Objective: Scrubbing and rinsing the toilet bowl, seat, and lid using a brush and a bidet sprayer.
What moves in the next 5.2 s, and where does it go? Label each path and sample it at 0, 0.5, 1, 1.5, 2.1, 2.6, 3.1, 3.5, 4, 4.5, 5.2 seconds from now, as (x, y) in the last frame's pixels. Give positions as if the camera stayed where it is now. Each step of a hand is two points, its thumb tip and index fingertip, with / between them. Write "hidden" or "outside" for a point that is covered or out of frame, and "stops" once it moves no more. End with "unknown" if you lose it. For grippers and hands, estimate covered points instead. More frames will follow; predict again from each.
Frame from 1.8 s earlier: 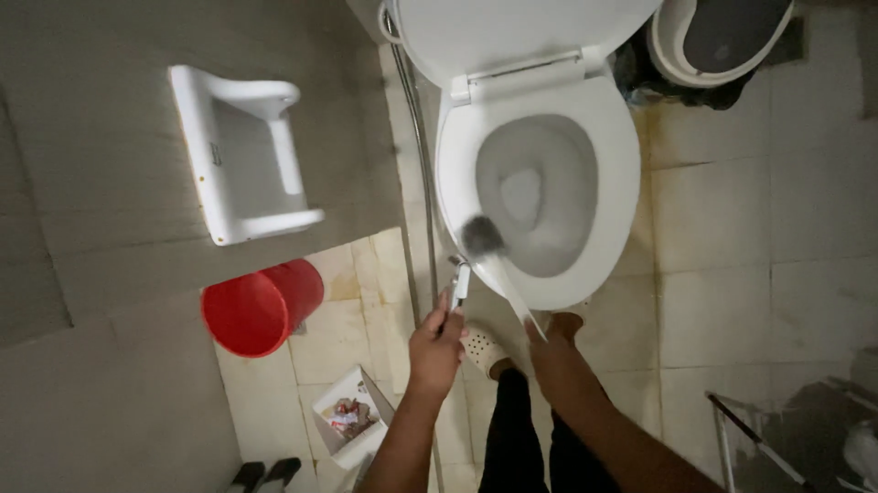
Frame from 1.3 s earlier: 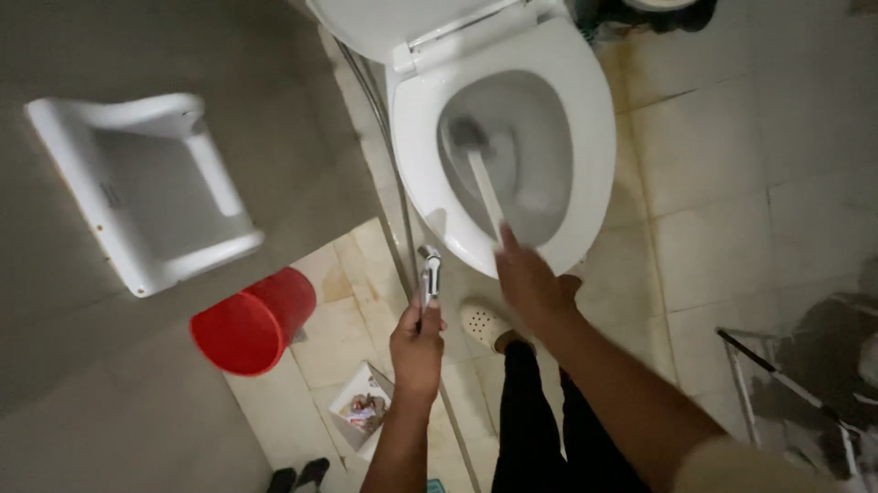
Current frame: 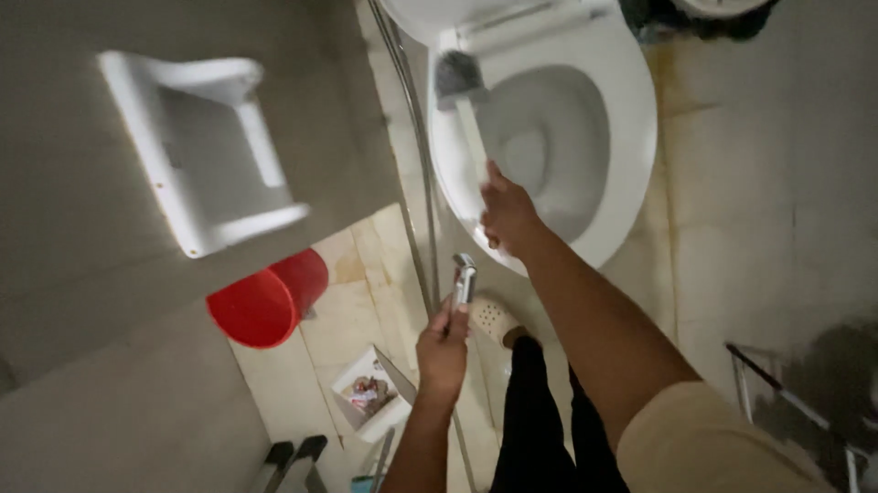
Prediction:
white toilet brush with dark head: (471, 131) (474, 211) (510, 291) (498, 289) (483, 252) (463, 155) (466, 147) (494, 286) (556, 285) (527, 285) (614, 311)
chrome bidet sprayer with hose: (462, 285) (459, 305) (469, 326) (476, 321) (494, 324) (477, 310) (487, 324) (472, 351) (501, 373) (524, 377) (578, 383)
left hand: (463, 311)/(461, 299) (451, 316)/(450, 331) (476, 337)/(466, 363) (484, 339)/(478, 345) (493, 344)/(480, 334) (488, 342)/(482, 333) (491, 349)/(480, 348) (479, 373)/(459, 371) (509, 403)/(489, 390) (538, 397)/(509, 374) (595, 408)/(544, 376)
right hand: (491, 201)/(472, 198) (497, 272)/(493, 249) (536, 353)/(533, 317) (530, 346)/(528, 321) (504, 311)/(487, 293) (490, 233)/(490, 201) (489, 228)/(493, 192) (524, 354)/(523, 312) (590, 342)/(584, 319) (583, 310)/(569, 292) (687, 368)/(663, 333)

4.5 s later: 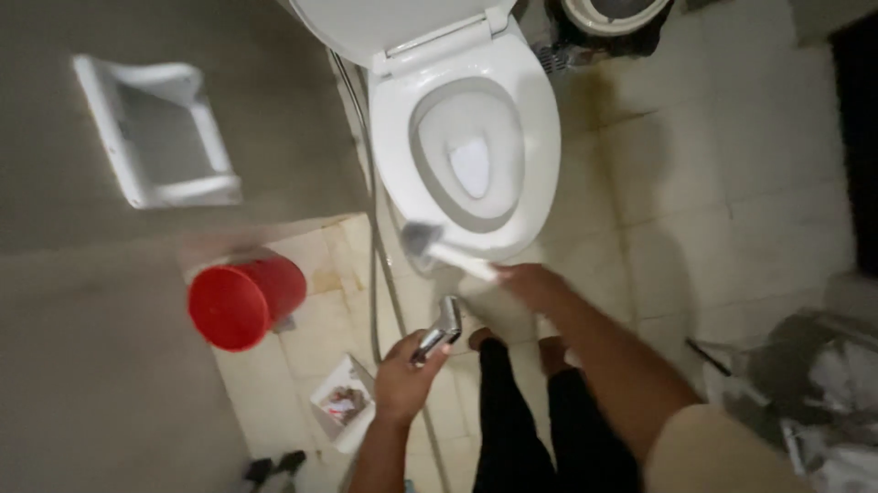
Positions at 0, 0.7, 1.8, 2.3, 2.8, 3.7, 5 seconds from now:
white toilet brush with dark head: (460, 259) (530, 278) (519, 283) (562, 229) (545, 274) (403, 208) (360, 223)
chrome bidet sprayer with hose: (440, 331) (483, 333) (491, 337) (525, 317) (520, 305) (417, 202) (387, 226)
left hand: (448, 346)/(430, 330) (492, 351)/(460, 331) (501, 354)/(472, 340) (535, 341)/(502, 322) (535, 329)/(503, 318) (315, 168)/(323, 158) (245, 6)/outside
right hand: (507, 280)/(498, 265) (588, 325)/(572, 297) (574, 329)/(556, 300) (594, 299)/(587, 273) (560, 336)/(566, 310) (404, 195)/(393, 240) (381, 214)/(363, 245)

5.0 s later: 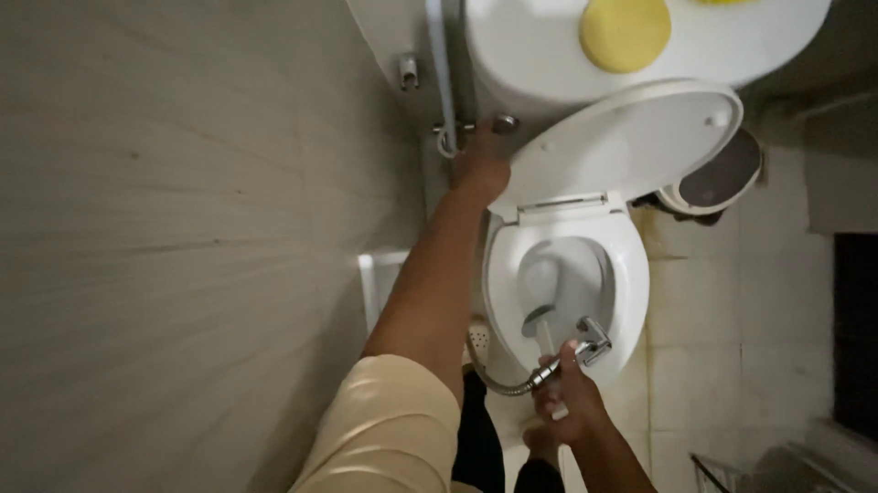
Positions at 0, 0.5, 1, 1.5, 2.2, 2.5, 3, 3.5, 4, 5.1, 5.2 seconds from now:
white toilet brush with dark head: (546, 345) (552, 340) (535, 289) (516, 264) (521, 255) (533, 267) (579, 348) (597, 361) (663, 420) (695, 362) (695, 371)
chrome bidet sprayer with hose: (576, 353) (584, 350) (550, 295) (528, 261) (533, 250) (542, 267) (594, 358) (604, 381) (624, 418) (651, 418) (654, 409)
chrome toilet flush lever: (499, 125) (490, 122) (503, 138) (490, 136) (492, 126) (510, 110) stops
left hand: (496, 162)/(488, 121) (487, 170)/(475, 120) (497, 178)/(488, 134) (494, 166)/(483, 131) (486, 167)/(481, 123) (491, 163)/(480, 136) (539, 298)/(537, 287) (597, 398)/(582, 386) (622, 444)/(600, 441) (653, 443)/(633, 450) (656, 437)/(636, 447)
right hand: (574, 343)/(545, 364) (581, 338)/(550, 360) (536, 295)/(515, 323) (515, 254)/(494, 283) (520, 245)/(499, 272) (531, 261)/(507, 286) (578, 350)/(556, 365) (600, 382)/(580, 393) (694, 488)/(683, 446) (707, 409)/(691, 388) (706, 419)/(693, 399)

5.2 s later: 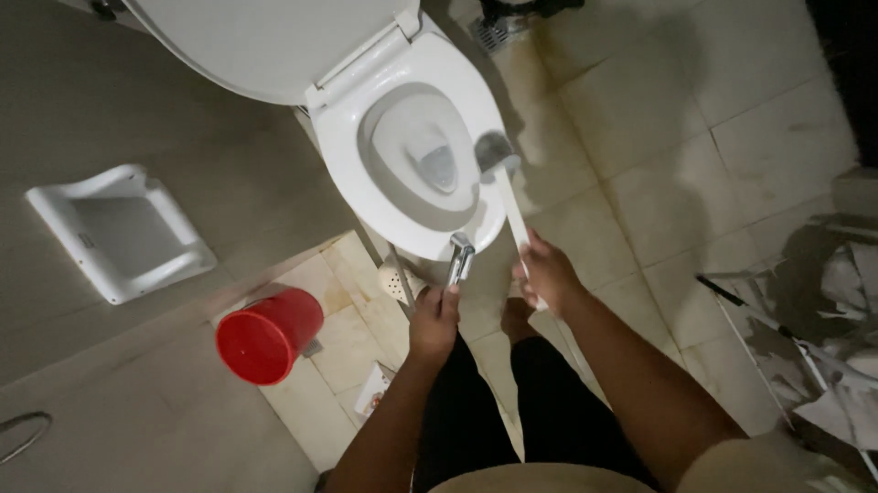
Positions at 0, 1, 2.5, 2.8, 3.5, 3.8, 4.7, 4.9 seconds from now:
white toilet brush with dark head: (510, 204) (498, 219) (443, 160) (435, 119) (479, 85) (476, 62) (372, 65) (463, 40)
chrome bidet sprayer with hose: (458, 262) (457, 266) (378, 222) (362, 225) (351, 207) (369, 171) (388, 175) (378, 175)
left hand: (455, 289)/(453, 305) (450, 293)/(454, 301) (373, 246)/(381, 252) (354, 251)/(366, 259) (348, 225)/(357, 230) (367, 189)/(372, 196) (389, 194)/(395, 198) (383, 193)/(389, 195)
right hand: (524, 252)/(526, 235) (514, 268)/(513, 254) (460, 202)/(465, 187) (454, 172)/(460, 155) (529, 105)/(515, 83) (536, 79)/(518, 62) (430, 52)/(421, 49) (522, 29)/(507, 21)

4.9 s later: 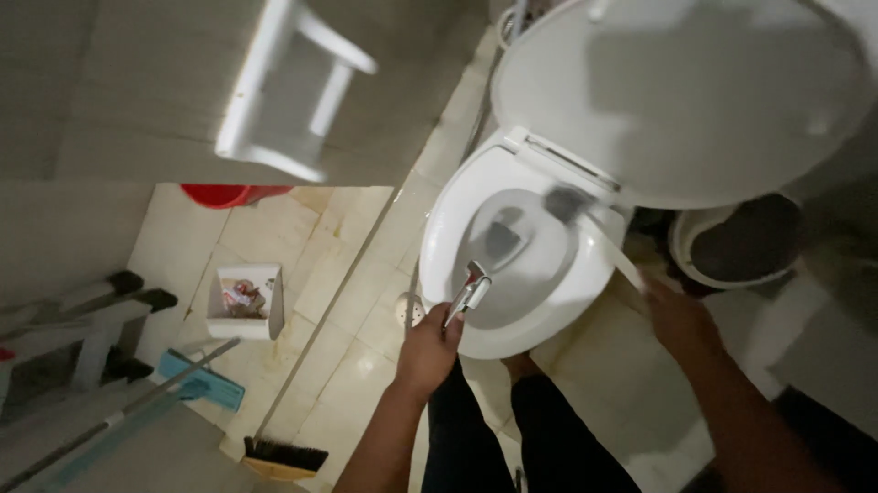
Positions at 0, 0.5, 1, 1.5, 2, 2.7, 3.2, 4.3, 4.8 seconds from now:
white toilet brush with dark head: (604, 241) (517, 184) (525, 190) (514, 212) (483, 298) (486, 345) (471, 369) (431, 334) (450, 283)
chrome bidet sprayer with hose: (468, 292) (454, 293) (457, 300) (445, 324) (434, 348) (416, 361) (421, 407) (410, 425) (411, 426)
left hand: (460, 316)/(456, 308) (450, 313)/(442, 300) (451, 321)/(443, 313) (441, 341)/(437, 353) (429, 368)/(431, 376) (411, 378)/(392, 381) (425, 432)/(397, 424) (408, 457)/(384, 443) (405, 452)/(380, 442)
right hand: (643, 294)/(639, 271) (534, 231)/(534, 212) (537, 256)/(547, 231) (531, 274)/(529, 255) (514, 346)/(512, 324) (496, 408)/(496, 389) (482, 433)/(487, 406) (443, 422)/(446, 389) (455, 357)/(465, 329)

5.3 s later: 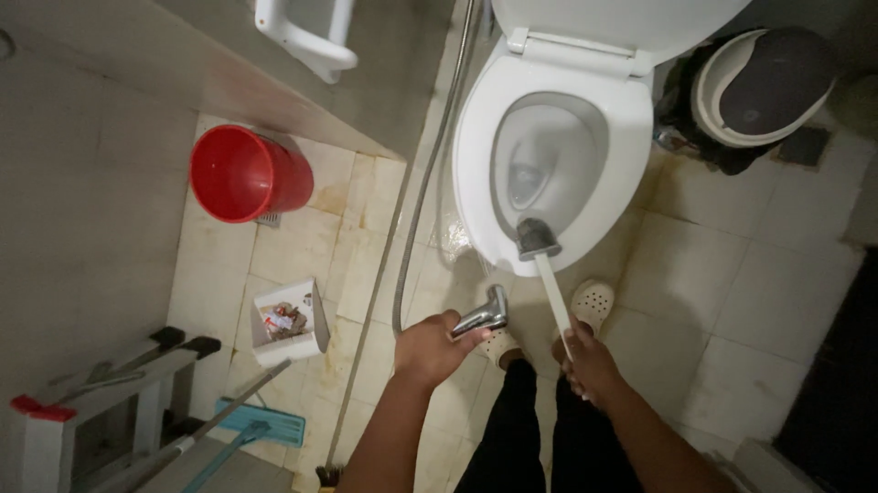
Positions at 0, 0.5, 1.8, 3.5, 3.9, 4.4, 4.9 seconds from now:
white toilet brush with dark head: (549, 281) (566, 285) (728, 69) (668, 22) (714, 46) (731, 22) (728, 8)
chrome bidet sprayer with hose: (483, 315) (545, 312) (637, 114) outside outside outside outside
left hand: (490, 332)/(456, 337) (544, 334)/(506, 327) (664, 135)/(587, 155) outside/(671, 45) outside/(667, 31) outside/(664, 25) outside/(661, 21)
right hand: (569, 334)/(568, 318) (585, 341)/(581, 326) (804, 133)/(794, 94) (758, 35)/(747, 35) (788, 60)/(768, 63) (823, 41)/(812, 33) (806, 4)/(805, 25)

